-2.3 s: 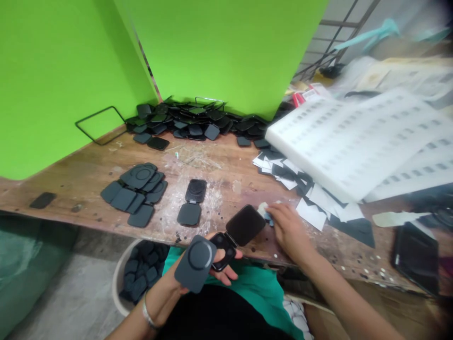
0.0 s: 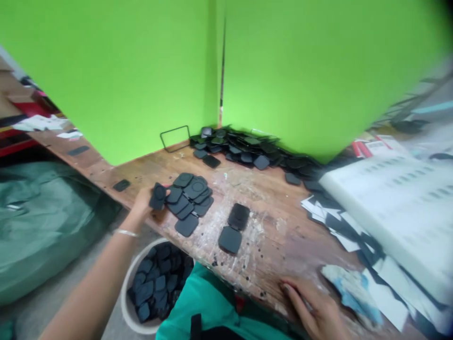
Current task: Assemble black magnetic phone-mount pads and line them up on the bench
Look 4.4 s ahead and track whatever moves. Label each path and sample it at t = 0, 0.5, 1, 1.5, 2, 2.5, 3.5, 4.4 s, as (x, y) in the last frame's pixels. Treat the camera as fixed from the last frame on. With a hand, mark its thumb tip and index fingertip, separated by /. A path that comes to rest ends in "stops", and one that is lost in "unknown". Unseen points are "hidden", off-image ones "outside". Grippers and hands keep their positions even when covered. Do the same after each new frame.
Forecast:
black hinged phone mount: (158, 196) (174, 176) stops
black hinged phone mount: (234, 228) (237, 223) (242, 231) (242, 231) (242, 231) (242, 231) (244, 233) (244, 228)
black hinged phone mount: hidden hidden hidden hidden (296, 225) (295, 234) (263, 243) (264, 245)
blue and white rag: (352, 291) (367, 287) hidden hidden hidden (414, 328) stops
left hand: (171, 190)/(169, 188) (230, 241)/(237, 228) (237, 251)/(246, 238) (235, 250)/(245, 240) (237, 246)/(246, 239) (241, 249)/(248, 240) (240, 246)/(246, 239) (256, 261)/(264, 249)
right hand: (289, 291)/(281, 284) (375, 294)/(364, 281) (315, 204)/(310, 202) (296, 183)/(291, 181) (323, 220)/(320, 217) (311, 250)/(310, 233) (253, 267)/(253, 254) (297, 190)/(292, 189)

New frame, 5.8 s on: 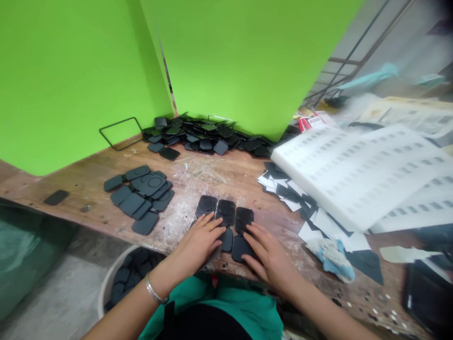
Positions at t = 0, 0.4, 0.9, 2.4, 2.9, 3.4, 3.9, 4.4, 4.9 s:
dark grey ring-embossed cover pads: hidden hidden hidden (235, 264) (232, 261) (203, 248) (175, 236) (170, 238) (165, 239)
black hinged phone mount: hidden hidden (216, 148) (264, 237) stops
black hinged phone mount: (169, 153) (169, 153) (169, 153) (169, 153) (169, 153) (169, 153) (169, 153) (172, 152) (255, 176)
left hand: (218, 240)/(227, 230) (218, 245)/(227, 232) (195, 235)/(204, 224) (240, 248)/(249, 236) (237, 245)/(248, 234) (212, 233)/(222, 222) (181, 222)/(186, 212) (181, 223)/(186, 218) (179, 217)/(186, 217)
right hand: (246, 254)/(243, 236) (242, 234)/(239, 227) (215, 149)/(214, 149) (262, 245)/(259, 222) (257, 246)/(257, 223) (253, 227)/(248, 210) (180, 168)/(178, 171) (178, 158)/(179, 158) (271, 182)/(269, 185)

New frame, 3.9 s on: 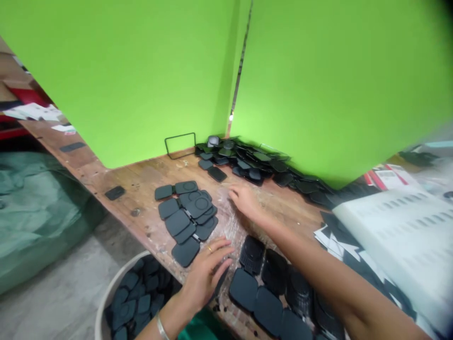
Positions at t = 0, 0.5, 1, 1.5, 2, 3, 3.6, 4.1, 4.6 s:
dark grey ring-embossed cover pads: (219, 279) (216, 281) (213, 283) outside outside hidden hidden outside outside
black hinged phone mount: (217, 174) (222, 171) (331, 235) outside outside (363, 338) outside stops
left hand: (228, 261)/(235, 251) (229, 264)/(236, 259) (232, 258)/(238, 258) outside/(347, 337) outside/(343, 338) (321, 335)/(329, 319) outside outside outside
right hand: (230, 191)/(226, 192) (228, 179)/(228, 178) (365, 255)/(352, 254) outside/(387, 331) outside/(354, 314) (356, 339)/(363, 309) outside outside outside

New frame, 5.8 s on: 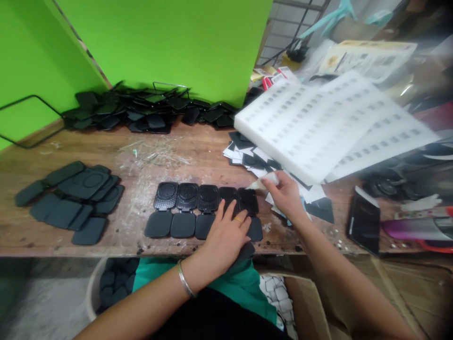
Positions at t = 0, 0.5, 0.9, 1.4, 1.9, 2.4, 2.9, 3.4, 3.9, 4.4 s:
dark grey ring-embossed cover pads: (245, 252) (246, 253) (246, 254) (246, 254) (246, 250) (225, 254) (226, 256) (226, 256) (226, 256) (205, 253)
small white glue bottle: (265, 181) (271, 186) (267, 193) (257, 179) (275, 186) (246, 180) (245, 182) (229, 184) (249, 185) (230, 179)
left hand: (250, 236)/(251, 220) (250, 236)/(251, 219) (250, 236)/(251, 219) (250, 237)/(251, 219) (250, 236)/(253, 219) (228, 236)/(229, 219) (229, 237)/(229, 221) (228, 238)/(229, 220) (229, 237)/(229, 220) (208, 233)/(210, 217)
right hand: (263, 179)/(267, 182) (268, 185)/(271, 187) (262, 192)/(267, 196) (253, 178)/(260, 181) (276, 178)/(279, 186) (244, 174)/(249, 179) (242, 180)/(249, 184) (225, 183)/(234, 187) (246, 183)/(253, 188) (229, 174)/(235, 179)

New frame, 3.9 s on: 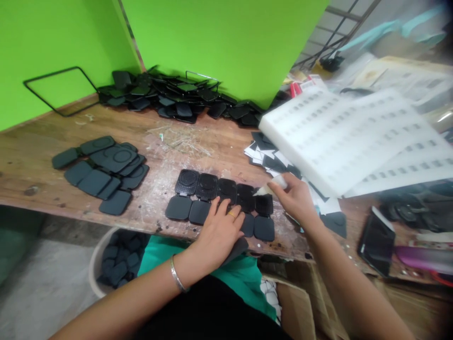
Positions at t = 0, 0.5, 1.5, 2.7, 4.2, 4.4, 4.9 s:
dark grey ring-embossed cover pads: (239, 247) (219, 240) (220, 244) (202, 236) (205, 236) (203, 237) (183, 231)
small white glue bottle: (273, 184) (253, 175) (233, 180) (231, 171) (223, 170) (223, 178) (206, 164)
left hand: (243, 231)/(245, 215) (224, 223)/(227, 208) (224, 226)/(226, 211) (208, 220)/(209, 204) (207, 220)/(208, 206) (206, 220)/(207, 206) (187, 215)/(186, 200)
right hand: (270, 182)/(275, 188) (254, 170)/(257, 176) (230, 178)/(240, 184) (230, 166)/(234, 171) (218, 170)/(230, 175) (221, 175)/(230, 182) (205, 159)/(210, 164)

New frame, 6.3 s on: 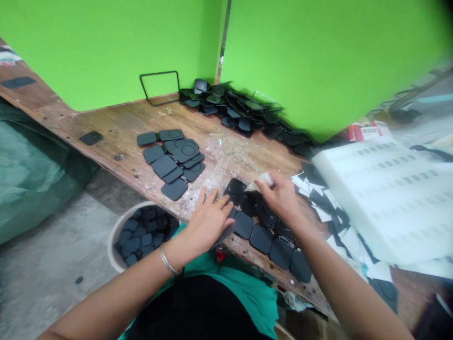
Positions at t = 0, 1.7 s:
small white glue bottle: (260, 181) outside
left hand: (232, 218)/(233, 206) (217, 206)/(220, 197)
right hand: (257, 180)/(265, 188) outside

